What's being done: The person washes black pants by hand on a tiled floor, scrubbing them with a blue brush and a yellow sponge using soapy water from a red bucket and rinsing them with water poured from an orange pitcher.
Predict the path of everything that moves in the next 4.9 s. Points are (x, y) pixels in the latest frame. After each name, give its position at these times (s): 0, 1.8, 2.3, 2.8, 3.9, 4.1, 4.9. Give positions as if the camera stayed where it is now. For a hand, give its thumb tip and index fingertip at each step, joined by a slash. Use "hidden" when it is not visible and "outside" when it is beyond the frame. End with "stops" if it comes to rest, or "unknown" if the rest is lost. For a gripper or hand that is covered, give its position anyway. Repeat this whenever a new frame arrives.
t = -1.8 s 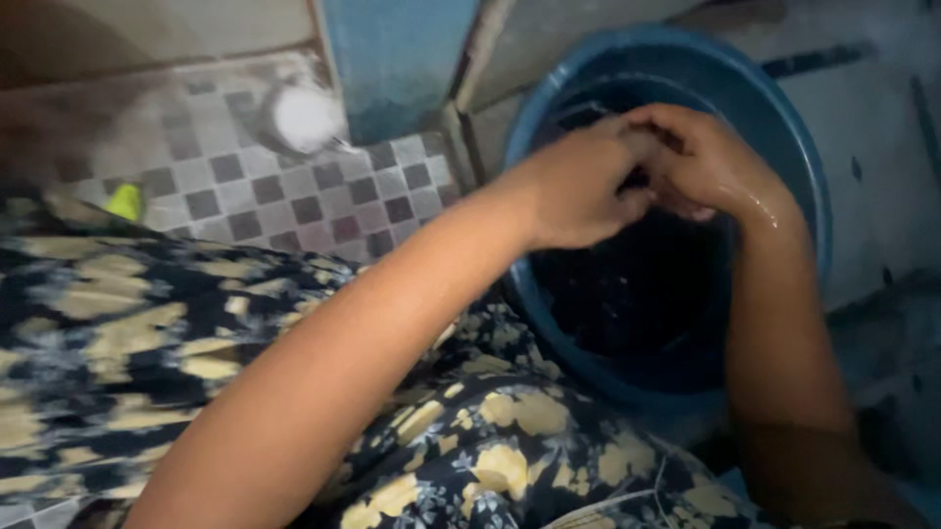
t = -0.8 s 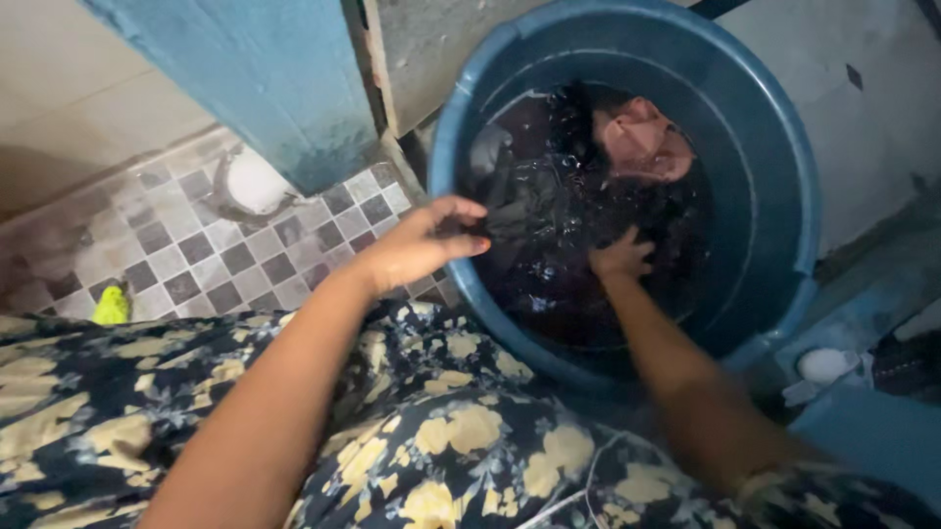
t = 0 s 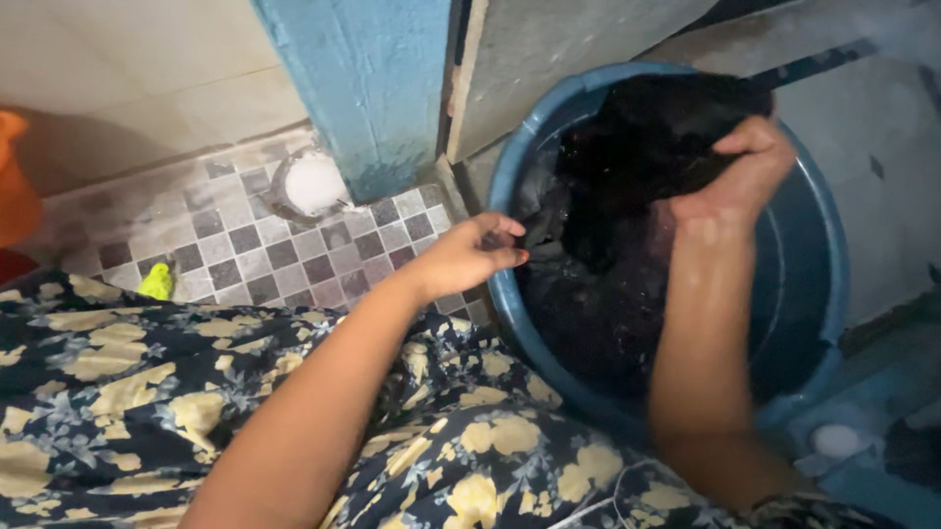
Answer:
black pants: (647, 147) hidden outside outside outside outside hidden

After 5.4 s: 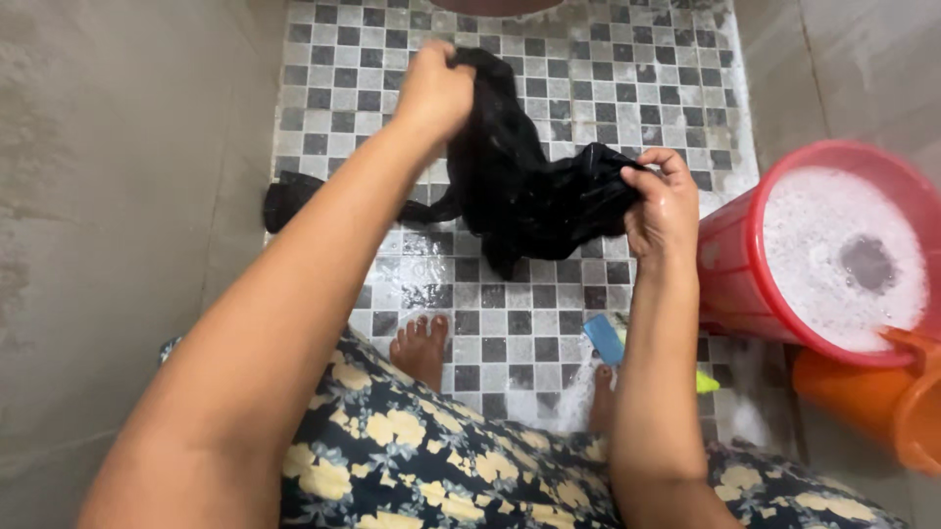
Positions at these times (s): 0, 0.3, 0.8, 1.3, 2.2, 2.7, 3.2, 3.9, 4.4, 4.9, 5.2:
black pants: (522, 184) (556, 208) (582, 209) (542, 239) (595, 208) (711, 212) (681, 156) (555, 176) (493, 211) (491, 202) (553, 191)
left hand: (482, 73)/(468, 61) (538, 288)/(505, 269) (536, 228)/(530, 203) (583, 127)/(570, 121) (529, 70)/(510, 90) (552, 208)/(543, 142) (577, 203)/(562, 204) outside (503, 18)/(525, 29) unknown
right hand: (626, 169)/(646, 155) (611, 171)/(635, 162) (704, 153)/(733, 146) (565, 224)/(572, 178) (715, 153)/(723, 122) (868, 38)/outside unknown

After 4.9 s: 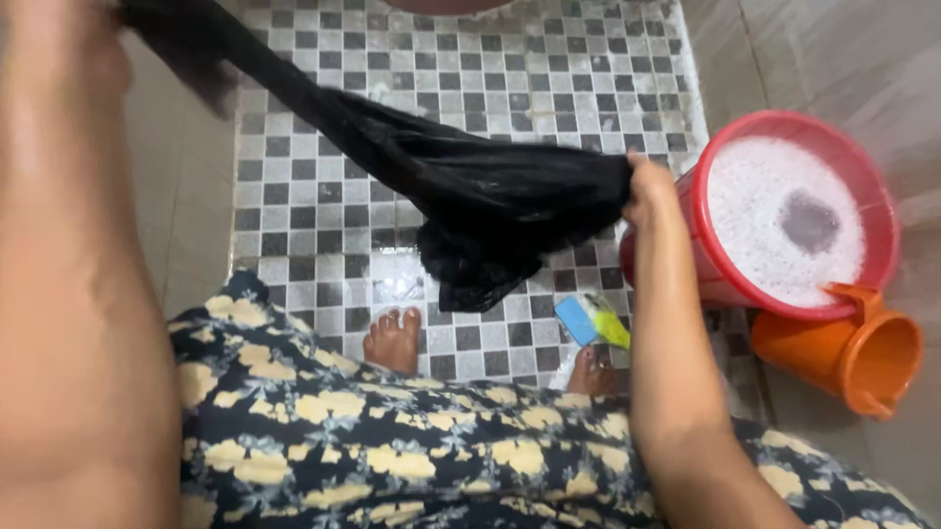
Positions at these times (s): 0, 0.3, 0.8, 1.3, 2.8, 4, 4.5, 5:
black pants: (478, 184) (532, 163) (541, 144) (521, 131) (548, 186) outside outside (519, 77)
right hand: (626, 148)/(612, 156) (646, 55)/(622, 53) (746, 19)/(725, 19) (672, 78)/(708, 58) (798, 56)/(790, 18) outside outside (537, 210)/(533, 130)

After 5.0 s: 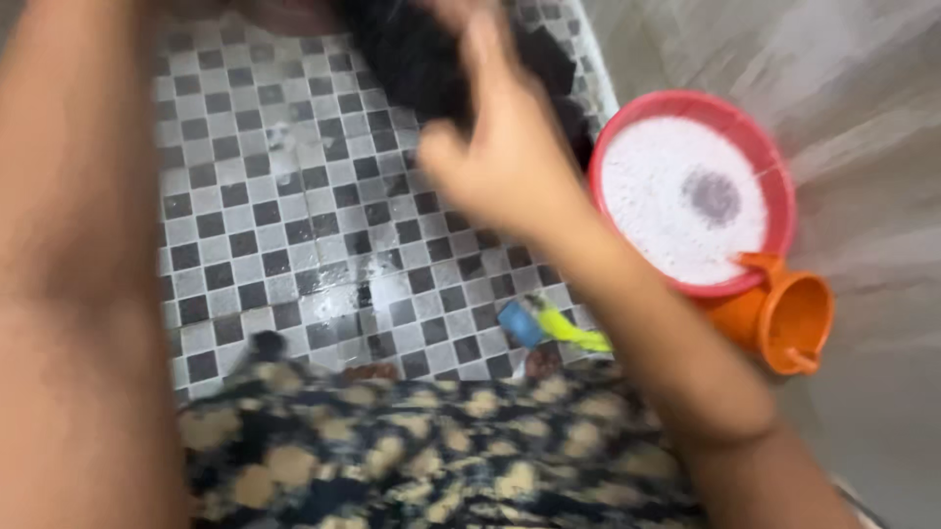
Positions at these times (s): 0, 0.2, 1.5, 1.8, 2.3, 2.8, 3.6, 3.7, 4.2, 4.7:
black pants: (426, 59) (353, 224) (383, 219) (341, 203) (341, 185) (358, 183) (370, 195) (352, 190) (368, 206) (365, 209)
blue scrub brush: (520, 323) (520, 323) (520, 323) (520, 323) (473, 267) (442, 219) (507, 190) (426, 221) (443, 157) (386, 155)
left hand: (174, 49)/(168, 38) (160, 271)/(158, 267) (350, 146)/(352, 157) (324, 139)/(328, 159) (307, 249)/(300, 259) (285, 286)/(278, 281) (285, 283)/(266, 284) (284, 272)/(265, 268) (264, 297)/(251, 299) (244, 301)/(238, 302)
right hand: (444, 187)/(424, 109) (602, 171)/(607, 153) (431, 137)/(414, 131) (471, 286)/(479, 254) (432, 256)/(432, 228) (406, 216)/(406, 199) (462, 182)/(457, 164) (392, 211)/(387, 193) (403, 154)/(397, 142) (364, 153)/(362, 135)

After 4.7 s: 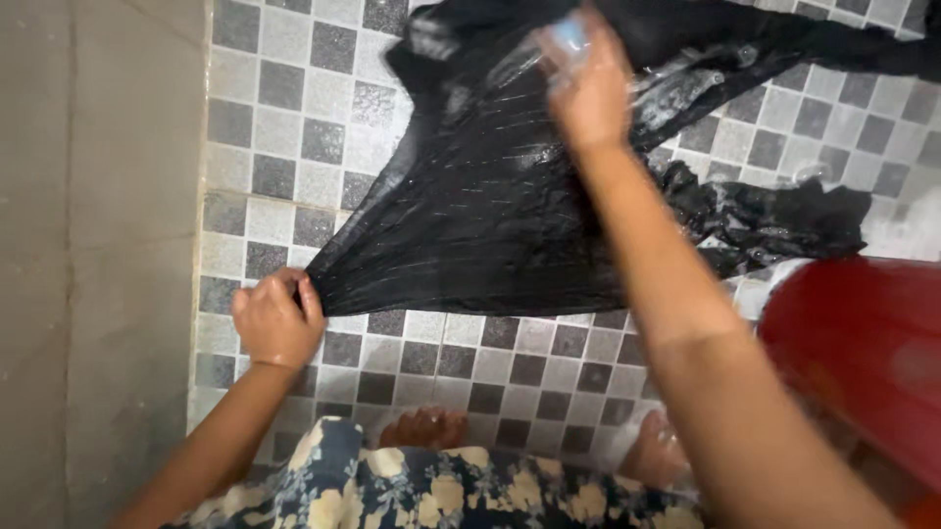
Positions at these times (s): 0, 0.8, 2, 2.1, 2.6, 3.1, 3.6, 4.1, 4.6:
black pants: (529, 176) (568, 176) (521, 192) (514, 196) (518, 180) (492, 189) (514, 191) (475, 201) (489, 213)
blue scrub brush: (568, 40) (498, 94) (784, 70) (664, 87) (729, 64) (582, 204) (400, 249) (542, 177) (417, 289)
left hand: (308, 277)/(298, 277) (401, 287)/(413, 254) (371, 321)/(366, 285) (383, 290)/(396, 251) (364, 261)/(354, 221) (417, 281)/(370, 192) (404, 299)/(363, 208) (405, 320)/(360, 225) (393, 343)/(354, 234)
right hand: (564, 63)/(572, 18) (477, 129)/(471, 94) (738, 72)/(768, 52) (626, 100)/(651, 77) (709, 78)/(713, 46) (573, 211)/(553, 202) (408, 258)/(379, 242) (534, 191)/(525, 174) (702, 182)/(729, 174)

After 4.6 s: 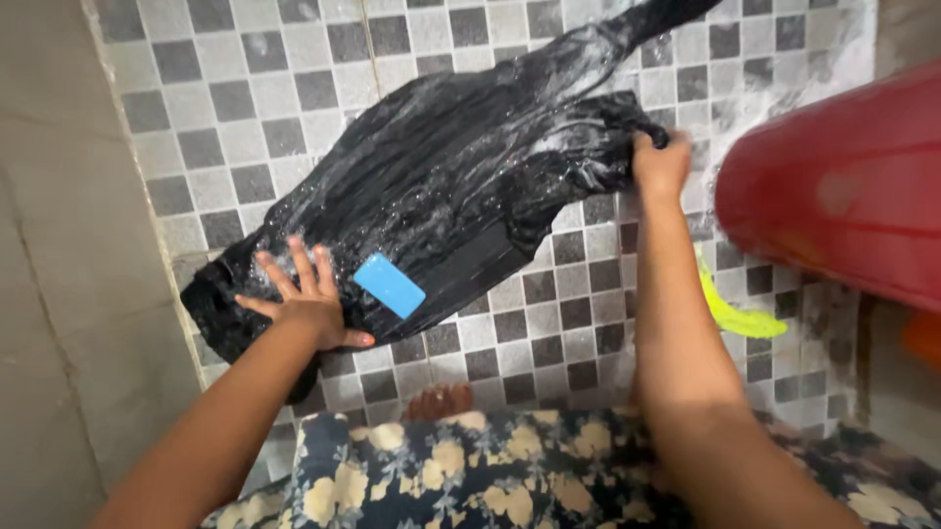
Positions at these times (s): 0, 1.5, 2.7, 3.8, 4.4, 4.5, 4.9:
black pants: (441, 198) (445, 170) (470, 173) (441, 198) (436, 209) (437, 210) (469, 202)
blue scrub brush: (390, 285) (418, 218) (410, 196) (732, 93) (717, 62) outside (381, 156)
left hand: (375, 341)/(317, 245) (373, 338)/(316, 240) (352, 247)/(337, 243) (341, 246)/(323, 240) (344, 251)/(324, 224) (349, 242)/(333, 214) (389, 239)/(321, 174)
right hand: (650, 122)/(678, 107) (421, 238)/(395, 221) (413, 211)/(419, 183) (704, 104)/(722, 72) (706, 74)/(701, 67) (708, 18)/(713, 0) (394, 171)/(365, 145)

